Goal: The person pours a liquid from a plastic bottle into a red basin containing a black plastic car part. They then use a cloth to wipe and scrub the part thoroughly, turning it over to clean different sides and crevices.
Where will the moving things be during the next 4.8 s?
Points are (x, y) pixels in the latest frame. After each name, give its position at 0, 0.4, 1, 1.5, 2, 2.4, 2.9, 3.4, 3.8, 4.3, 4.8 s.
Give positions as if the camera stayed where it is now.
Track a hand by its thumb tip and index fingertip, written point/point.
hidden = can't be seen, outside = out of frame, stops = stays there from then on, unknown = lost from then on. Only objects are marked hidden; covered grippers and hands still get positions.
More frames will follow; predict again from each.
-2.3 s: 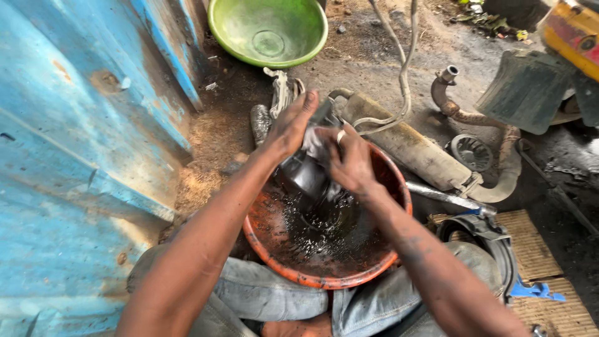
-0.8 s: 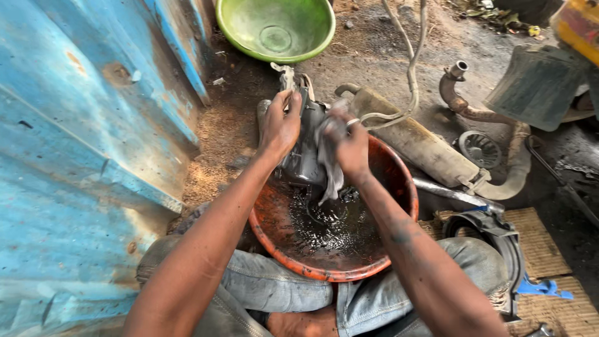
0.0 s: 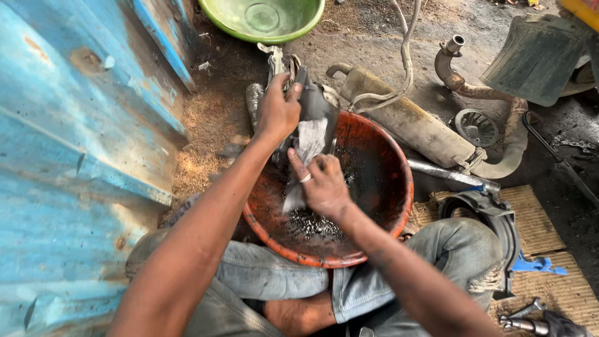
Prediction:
black plastic fan cover: (312, 122) (306, 142) (300, 138) (299, 138) (305, 154) (306, 168) (299, 158) (303, 161) (303, 159) (304, 158) (316, 142)
grey cleaning cloth: (307, 154) (332, 109) (360, 131) (363, 98) (313, 56) (309, 139) (294, 130) (298, 140) (312, 132) (282, 149) (278, 157)
left hand: (299, 84)/(289, 72) (308, 87)/(302, 75) (296, 123)/(277, 93) (284, 128)/(287, 94) (299, 103)/(286, 79) (296, 103)/(308, 69) (301, 67)/(295, 67) (324, 86)/(302, 76) (332, 93)/(328, 101) (298, 101)/(282, 124) (276, 92)/(263, 133)
right hand: (298, 179)/(291, 151) (310, 150)/(326, 111) (340, 121)/(353, 116) (379, 50)/(379, 27) outside (340, 98)/(345, 86) (283, 139)/(289, 124) (297, 142)/(298, 134) (326, 124)/(326, 123) (288, 140)/(283, 134) (279, 149)/(275, 144)

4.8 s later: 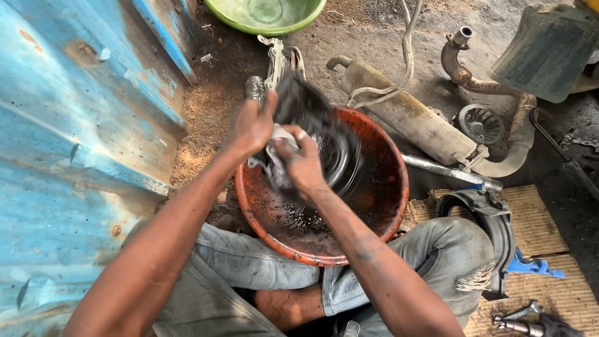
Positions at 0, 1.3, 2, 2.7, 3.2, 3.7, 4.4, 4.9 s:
black plastic fan cover: (314, 140) (313, 127) (317, 127) (313, 136) (302, 147) (311, 159) (302, 156) (318, 168)
grey cleaning cloth: (277, 154) (270, 149) (263, 111) (265, 105) (255, 122) (270, 134) (245, 118) (246, 126)
left hand: (276, 92)/(265, 131) (238, 110)/(250, 137) (238, 111)/(258, 136) (249, 117)/(256, 147) (248, 143)/(258, 134) (276, 152)/(263, 113) (278, 161)/(267, 119) (281, 163)/(261, 115)
right hand: (278, 146)/(275, 142) (283, 162)/(278, 155) (272, 141)/(279, 122) (283, 134)/(282, 119) (234, 133)/(250, 124) (260, 124)/(257, 115) (244, 140)/(231, 111) (252, 138)/(239, 124)

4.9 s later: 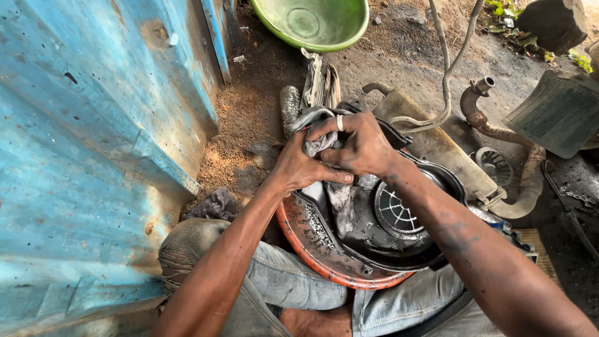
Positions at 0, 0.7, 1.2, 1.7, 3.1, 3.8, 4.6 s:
black plastic fan cover: (386, 195) (385, 190) (396, 179) (358, 171) (361, 162) (357, 126) (358, 134)
grey cleaning cloth: (323, 140) (333, 142) (328, 127) (364, 151) (355, 142) (327, 164) (377, 177)
left hand: (347, 184)/(325, 127) (346, 176)/(339, 136) (337, 163)/(331, 144) (332, 141)/(316, 142) (320, 131)/(316, 140) (313, 125)/(311, 123) (316, 120)/(309, 129)
right hand: (327, 154)/(315, 137) (341, 141)/(340, 130) (327, 128)/(333, 132) (366, 134)/(369, 120) (347, 144)/(355, 130) (335, 179)/(324, 162) (390, 195)/(395, 183)

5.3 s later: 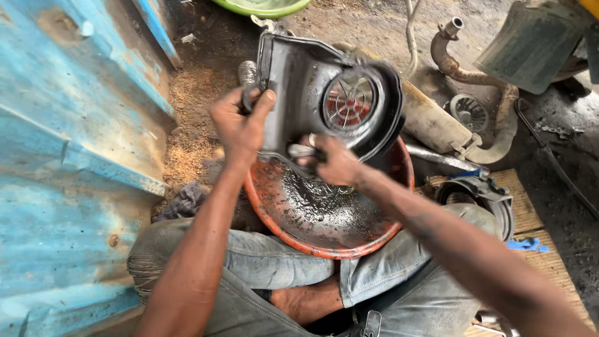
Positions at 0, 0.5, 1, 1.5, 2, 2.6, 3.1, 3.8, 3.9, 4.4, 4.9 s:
black plastic fan cover: (326, 103) (318, 108) (323, 110) (314, 101) (311, 110) (299, 114) (312, 103) (290, 91) (292, 94) (290, 99) (295, 107)
grey cleaning cloth: (303, 153) (313, 160) (340, 170) (340, 151) (322, 166) (323, 151) (339, 86) (326, 115) (322, 127) (329, 136) (312, 159)
left hand: (267, 95)/(266, 97) (273, 97)/(269, 100) (272, 98)/(270, 96) (262, 94)/(258, 95) (262, 96)/(258, 103) (247, 98)/(240, 100) (263, 97)/(256, 101) (242, 88)/(235, 98) (245, 92)/(238, 98) (241, 89)/(234, 98) (243, 94)/(236, 100)
right hand: (301, 160)/(302, 153) (308, 161)/(305, 154) (337, 167)/(331, 155) (344, 158)/(330, 153) (337, 166)/(320, 154) (337, 163)/(331, 151) (347, 114)/(332, 84) (335, 148)/(334, 144) (323, 162)/(324, 159) (344, 133)/(348, 112) (326, 163)/(318, 152)

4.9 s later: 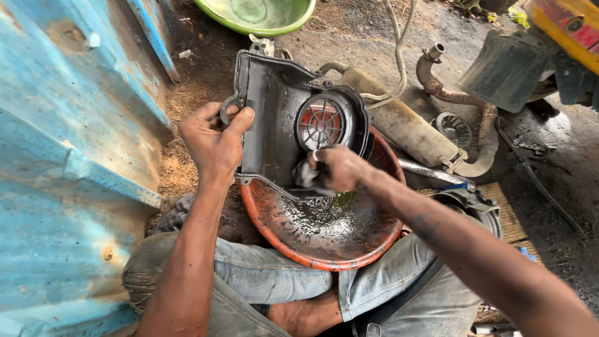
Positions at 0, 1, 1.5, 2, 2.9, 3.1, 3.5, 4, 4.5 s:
black plastic fan cover: (298, 124) (300, 115) (296, 105) (295, 109) (303, 120) (299, 125) (292, 124) (303, 121) (305, 123)
grey cleaning cloth: (309, 174) (325, 142) (308, 146) (349, 101) (343, 93) (326, 129) (325, 142) (291, 122) (308, 83)
left hand: (247, 110)/(240, 116) (242, 109)/(232, 110) (238, 108)/(228, 108) (242, 107)/(230, 110) (263, 117)/(254, 119) (261, 120)/(256, 120) (249, 116)/(242, 116) (251, 118)/(240, 121) (251, 122)/(245, 124)
right hand: (323, 178)/(315, 167) (340, 144)/(345, 124) (322, 135)/(325, 135) (380, 59)/(386, 59) (324, 89)/(356, 78) (331, 108)/(346, 109) (339, 125)/(344, 116) (298, 153)/(283, 128) (305, 110)/(311, 77)

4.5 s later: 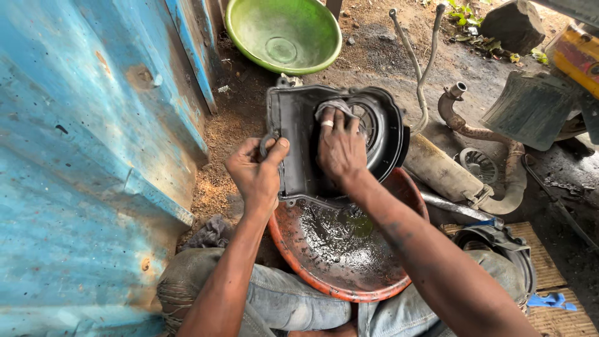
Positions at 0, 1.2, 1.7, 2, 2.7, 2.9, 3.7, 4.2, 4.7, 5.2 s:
black plastic fan cover: (329, 145) (331, 159) (316, 143) (303, 128) (362, 141) (365, 140) (350, 185) (358, 176) (354, 176) (379, 163)
grey cleaning cloth: (332, 110) (327, 170) (358, 176) (372, 181) (398, 119) (477, 76) (381, 157) (405, 134) (415, 122) (436, 101)
left hand: (281, 143)/(276, 145) (289, 148)/(280, 151) (260, 143)/(255, 145) (241, 137)/(235, 134) (376, 117)/(351, 137) (337, 118)/(325, 142) (325, 171)/(323, 164) (324, 163)/(324, 162) (289, 163)/(292, 172) (320, 133)/(302, 124)
right hand: (329, 134)/(335, 104) (320, 133)/(309, 122) (376, 160)/(361, 161) (371, 178)/(373, 146) (436, 81)/(416, 65) (550, 54)/(541, 34) (380, 160)/(360, 144) (420, 125)/(420, 113) (430, 122)/(418, 117) (440, 104)/(431, 104)

